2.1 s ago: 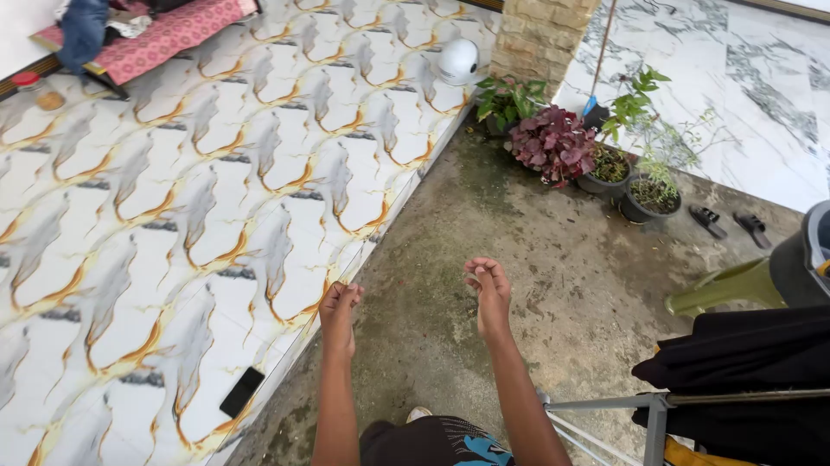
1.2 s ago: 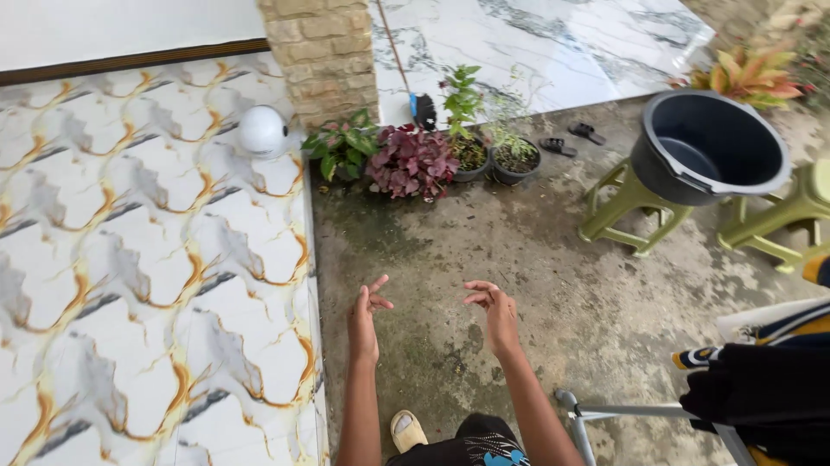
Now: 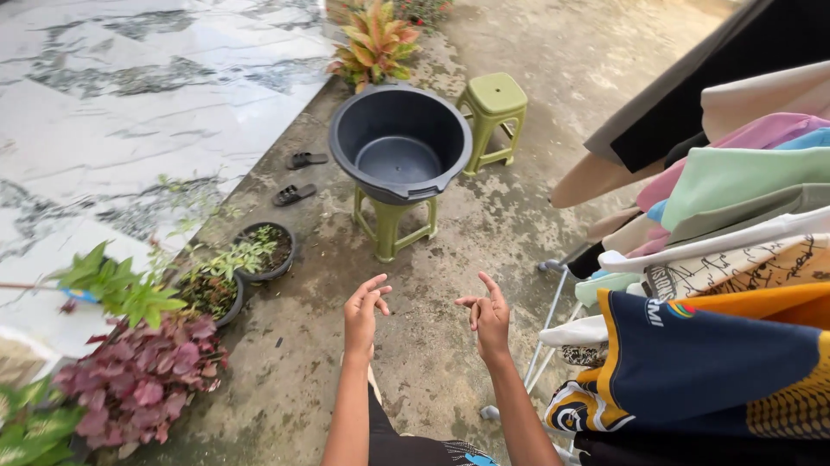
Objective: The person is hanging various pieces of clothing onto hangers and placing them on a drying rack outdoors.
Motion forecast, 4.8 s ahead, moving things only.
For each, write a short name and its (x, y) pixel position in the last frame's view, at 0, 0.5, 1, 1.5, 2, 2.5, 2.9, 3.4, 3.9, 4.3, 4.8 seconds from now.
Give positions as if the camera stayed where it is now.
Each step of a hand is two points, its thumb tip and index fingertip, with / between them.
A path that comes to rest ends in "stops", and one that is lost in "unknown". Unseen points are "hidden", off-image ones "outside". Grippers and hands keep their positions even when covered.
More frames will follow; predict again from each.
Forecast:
black pants with grey waistband on purple hanger: (700, 97) (700, 97) (700, 97) (700, 97) (700, 97) (700, 97) (700, 97) (774, 93) (709, 87) (623, 120) (538, 105)
left hand: (375, 293)/(385, 278) (402, 175)/(407, 154) (460, 144)/(470, 140) (540, 104)/(542, 110) (614, 77)/(610, 86) (718, 7)/(726, 10) outside outside outside (606, 45)/(615, 42) (546, 60)/(546, 59)
right hand: (481, 296)/(480, 273) (493, 210)/(507, 188) (531, 185)/(528, 175) (591, 153)/(583, 156) (647, 132)/(630, 140) (749, 73)/(732, 76) (796, 20)/outside outside outside (612, 43)/(627, 38) (547, 60)/(554, 59)

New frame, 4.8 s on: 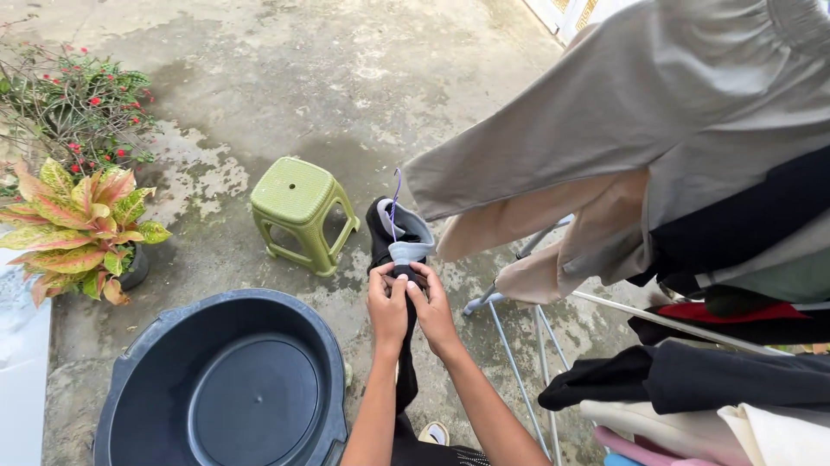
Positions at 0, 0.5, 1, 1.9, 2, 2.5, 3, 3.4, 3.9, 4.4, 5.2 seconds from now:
black pants with grey waistband on purple hanger: (396, 259) (387, 207) (400, 136) (487, 43) (492, 44) (523, 26) (584, 42) (667, 50) (744, 85) (816, 136) outside
left hand: (402, 276)/(394, 267) (379, 192)/(376, 186) (410, 112)/(402, 99) outside/(491, 1) outside/(499, 0) outside (606, 7)/(614, 11) (678, 14)/(689, 17) (765, 53)/(780, 60) outside outside
right hand: (408, 284)/(409, 264) (381, 207)/(390, 181) (397, 128)/(406, 103) (490, 24)/(496, 4) (494, 19)/(501, 2) (519, 5)/outside (604, 8)/(614, 9) (673, 22)/(687, 25) (755, 52)/(776, 59) (829, 106)/outside outside

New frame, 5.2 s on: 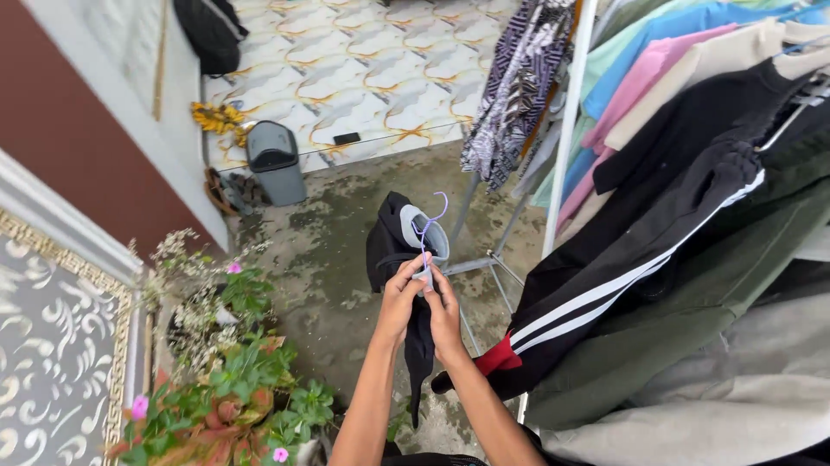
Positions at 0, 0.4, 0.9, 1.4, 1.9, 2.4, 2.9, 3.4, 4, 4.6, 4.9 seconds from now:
black pants with grey waistband on purple hanger: (409, 272) (445, 228) (554, 258) (627, 228) (681, 167) (654, 185) (629, 294) (629, 294) (629, 294) hidden hidden
left hand: (426, 279)/(430, 256) (456, 232)/(466, 211) (559, 267)/(590, 243) (713, 193)/(772, 141) (826, 52)/outside (779, 65)/(827, 28) (444, 182)/(449, 150) (320, 238)/(324, 224) (325, 152)/(328, 146) (324, 86)/(329, 97) (334, 66)/(330, 79)
right hand: (427, 287)/(428, 264) (451, 240)/(463, 220) (529, 287)/(578, 261) (631, 243)/(737, 177) (738, 119)/outside (710, 128)/(769, 91) (445, 231)/(464, 207) (404, 248)/(413, 231) (403, 155)/(400, 152) (401, 103)/(392, 112) (395, 82)/(387, 98)

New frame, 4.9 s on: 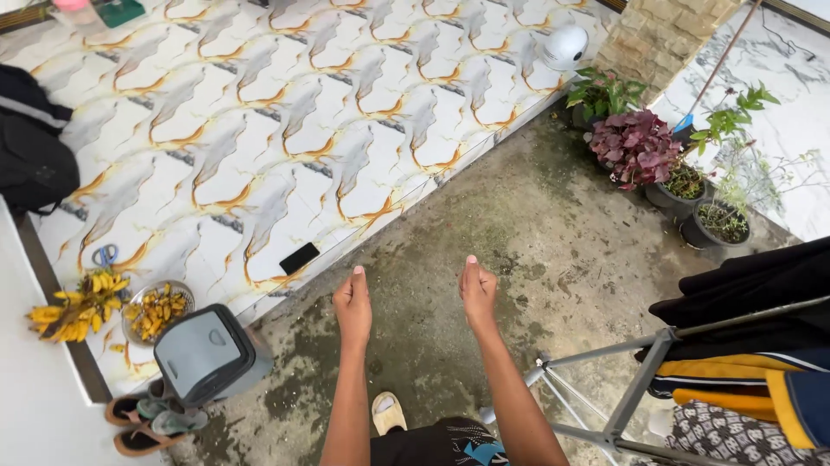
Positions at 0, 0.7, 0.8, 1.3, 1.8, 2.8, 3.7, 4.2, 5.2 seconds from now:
left hand: (358, 269)/(361, 297) (476, 108)/(484, 115) (496, 95)/(503, 98) (552, 42)/(555, 40) outside/(624, 0) outside outside outside outside
right hand: (474, 258)/(472, 288) (572, 137)/(549, 149) (587, 120)/(566, 128) (624, 77)/(620, 80) (670, 40)/(672, 50) outside outside outside outside

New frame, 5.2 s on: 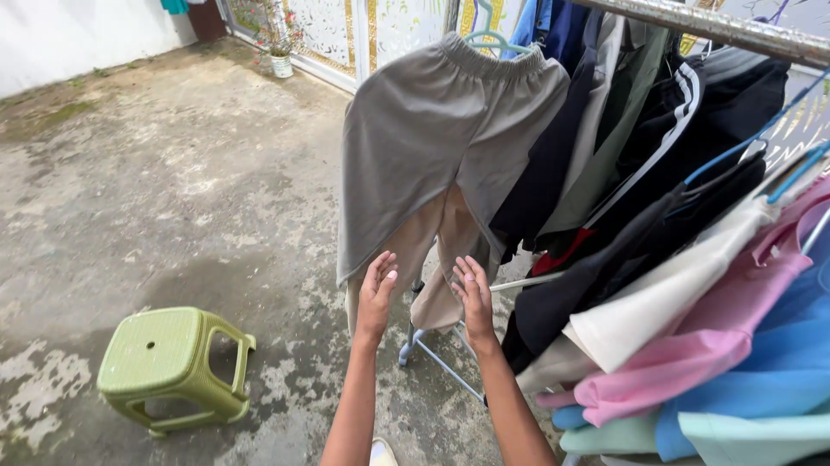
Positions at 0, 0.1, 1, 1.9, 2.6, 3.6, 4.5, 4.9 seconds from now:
grey pants on teal hanger: (447, 142) (447, 142) (447, 142) (441, 123) (380, 170) (239, 259) (245, 183) (271, 161)
left hand: (392, 273)/(388, 252) (386, 244)/(384, 224) (412, 71)/(411, 47) (441, 27)/(440, 2) (341, 87)/(344, 70) (169, 208)/(166, 204) (220, 140)/(224, 146) (256, 116)/(262, 121)
right hand: (470, 274)/(465, 256) (464, 252)/(462, 236) (492, 109)/(504, 90) (508, 38)/(520, 21) (414, 83)/(416, 68) (225, 188)/(221, 175) (235, 126)/(235, 105) (251, 129)/(262, 115)

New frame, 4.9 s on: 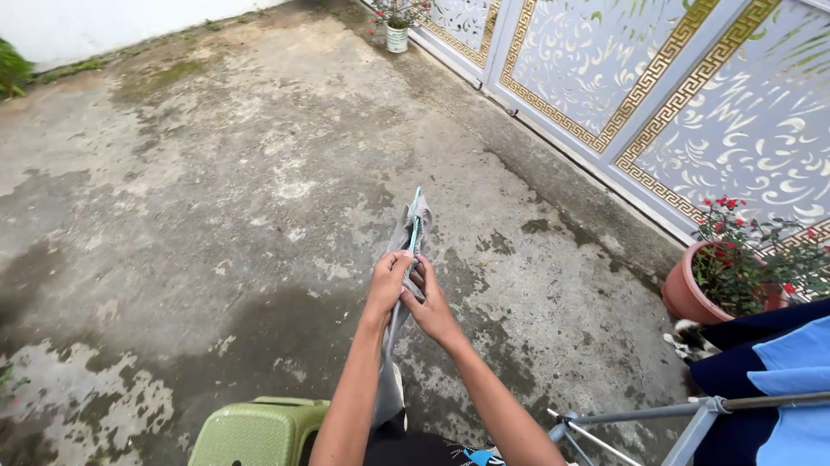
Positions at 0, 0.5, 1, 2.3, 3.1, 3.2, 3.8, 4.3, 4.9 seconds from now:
grey pants on teal hanger: (405, 278) (449, 174) (536, 144) (818, 135) outside outside outside outside outside
left hand: (408, 255)/(414, 259) (465, 183)/(472, 172) (550, 162)/(559, 155) (822, 136)/outside outside outside outside outside outside
right hand: (400, 290)/(418, 254) (450, 195)/(467, 181) (535, 173)/(548, 167) (810, 143)/(828, 152) outside outside outside outside outside

